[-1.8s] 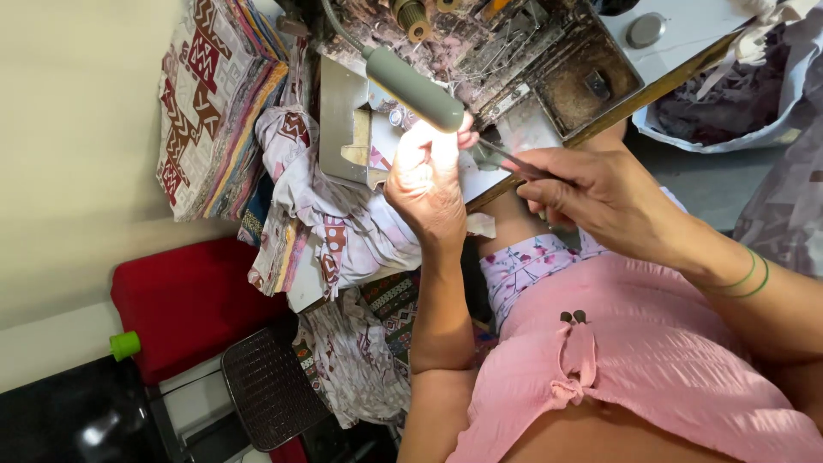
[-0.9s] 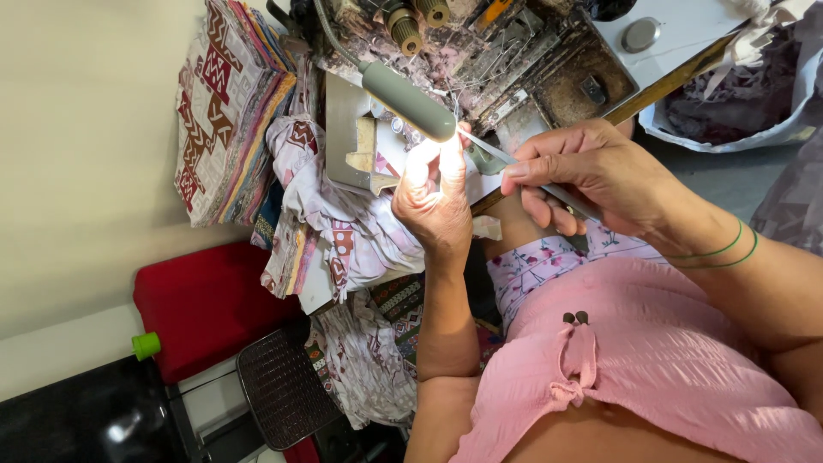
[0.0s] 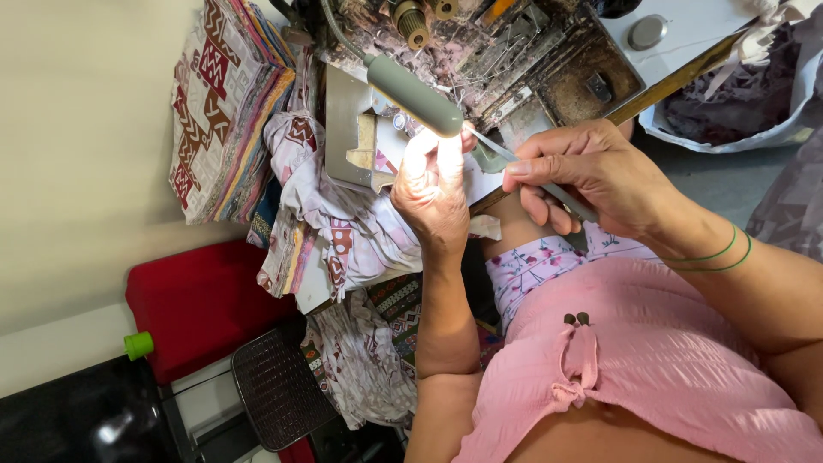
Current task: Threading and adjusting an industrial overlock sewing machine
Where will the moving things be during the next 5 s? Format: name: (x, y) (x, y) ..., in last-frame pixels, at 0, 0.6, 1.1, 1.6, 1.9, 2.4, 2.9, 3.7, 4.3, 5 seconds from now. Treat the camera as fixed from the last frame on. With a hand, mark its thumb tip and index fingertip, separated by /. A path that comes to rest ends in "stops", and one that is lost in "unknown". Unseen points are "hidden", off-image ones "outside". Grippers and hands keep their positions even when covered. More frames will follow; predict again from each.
metal tweezers: (530, 172) (529, 183) (525, 180) (517, 135) (507, 134) (502, 134) (498, 135) (520, 146) stops
left hand: (453, 136)/(455, 133) (442, 146)/(452, 143) (447, 148)/(449, 143) (396, 180)/(398, 168) (423, 178)/(436, 187) (427, 157)/(437, 174) (424, 163)/(434, 177) (483, 78)/(461, 68) (465, 76)/(446, 75) (450, 78)/(439, 87)
right hand: (513, 170)/(512, 192) (513, 181)/(509, 201) (510, 174)/(508, 200) (499, 130)/(496, 153) (486, 114)/(484, 135) (483, 107)/(480, 125) (481, 107)/(477, 124) (505, 129)/(503, 153) (507, 135)/(503, 162) (501, 133)/(493, 159)

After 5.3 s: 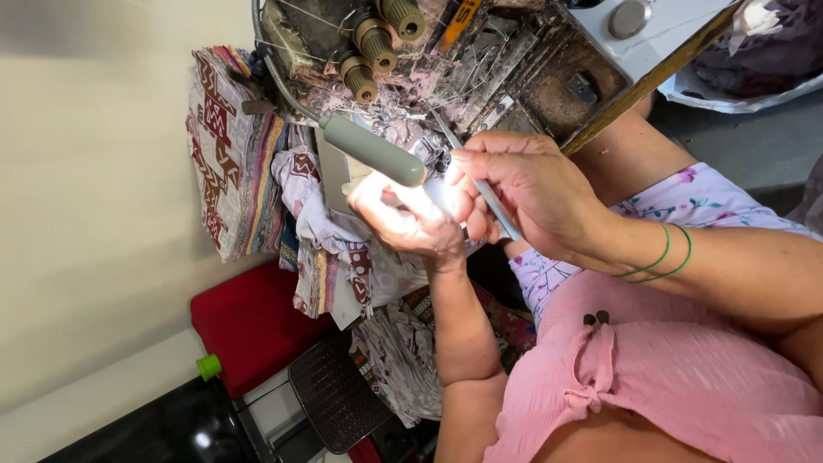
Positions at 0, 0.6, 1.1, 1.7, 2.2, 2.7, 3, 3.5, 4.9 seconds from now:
metal tweezers: (476, 176) (462, 167) stops
left hand: (389, 186)/(394, 180) (419, 202)/(434, 215) (419, 201)/(434, 213) (425, 196)/(444, 206) stops
right hand: (453, 160)/(456, 181) (451, 145)/(450, 163) stops

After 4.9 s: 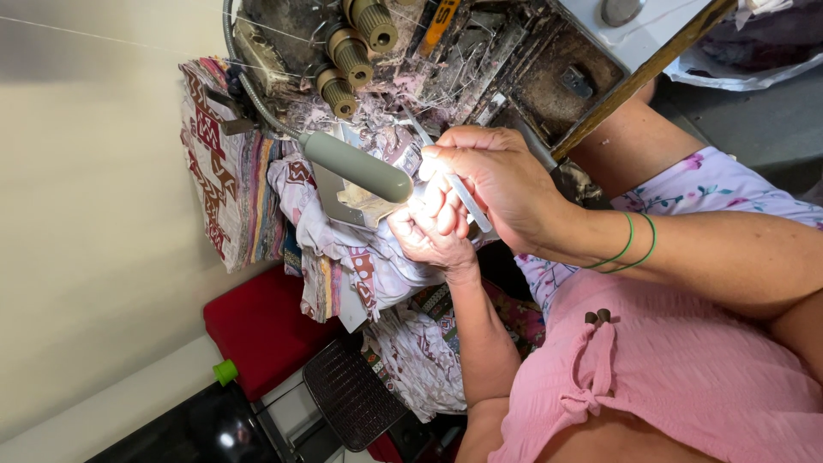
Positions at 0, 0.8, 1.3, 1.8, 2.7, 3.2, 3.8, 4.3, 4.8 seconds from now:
metal tweezers: (449, 172) (452, 173) (450, 174) (452, 172) (480, 203) (477, 182) (464, 158) (466, 159) (460, 168)
left hand: (420, 203)/(435, 212) (418, 200)/(433, 210) (415, 201)/(431, 211) (414, 205)/(432, 220) (402, 155)/(392, 144) (387, 156)/(391, 156) (392, 155)/(400, 157) stops
right hand: (439, 151)/(441, 168) (440, 152)/(443, 169) (442, 153)/(445, 171) (442, 150)/(448, 172) (458, 200)/(471, 222) (452, 174)/(479, 214) (431, 143)/(454, 172) (436, 146)/(451, 174) (449, 166)/(474, 187)

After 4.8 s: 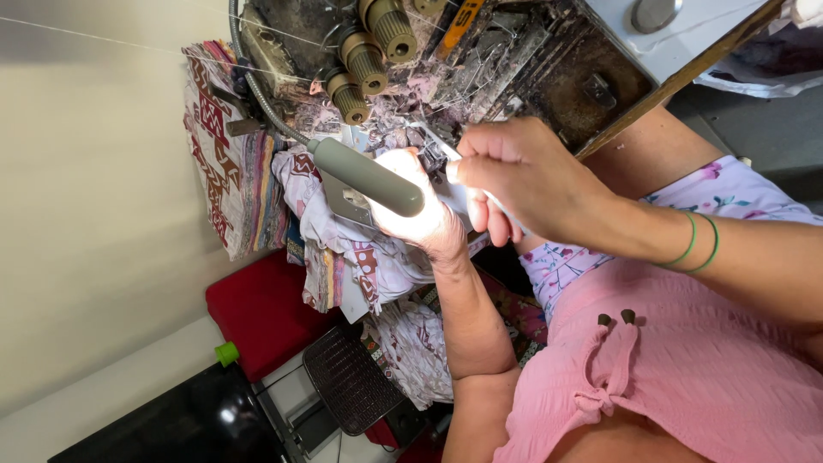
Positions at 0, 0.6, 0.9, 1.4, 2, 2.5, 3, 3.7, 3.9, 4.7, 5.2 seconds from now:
metal tweezers: (473, 177) (591, 168) (541, 141) (493, 91) (511, 215) (486, 257) (478, 242) (482, 249) (479, 244) (476, 184) (469, 168)
left hand: (403, 159)/(413, 161) (395, 166)/(391, 151) (411, 144)/(424, 152) (411, 134)/(422, 140) (401, 158)/(397, 160) (402, 195)/(404, 204) (397, 198)/(399, 196) (398, 199)/(402, 202) (396, 199)/(402, 200) (385, 232)/(408, 227) (413, 197)/(429, 217)
right hand: (461, 175)/(488, 199) (610, 185)/(637, 177) (569, 173)/(580, 160) (514, 116)/(541, 119) (493, 216)/(520, 241) (456, 247)/(481, 266) (452, 231)/(476, 256) (456, 234)/(467, 256) (455, 233)/(467, 255) (445, 165)/(460, 192) (443, 147)/(456, 172)

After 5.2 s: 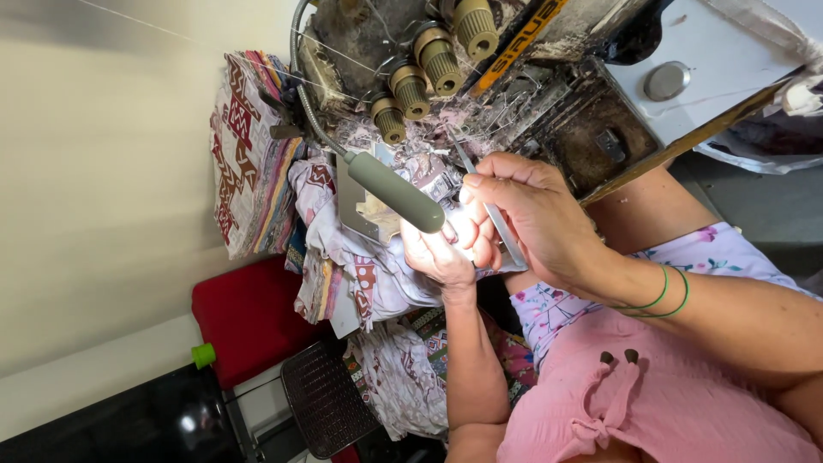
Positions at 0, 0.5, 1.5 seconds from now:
left hand: (429, 222)/(440, 242) (461, 216)/(446, 239) (424, 216)/(452, 234)

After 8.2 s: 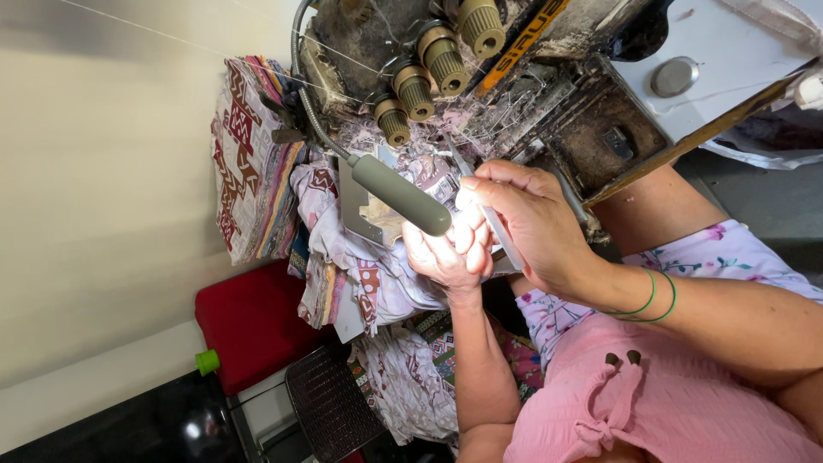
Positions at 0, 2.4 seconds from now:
right hand: (467, 183)/(488, 211) (474, 177)/(470, 197)

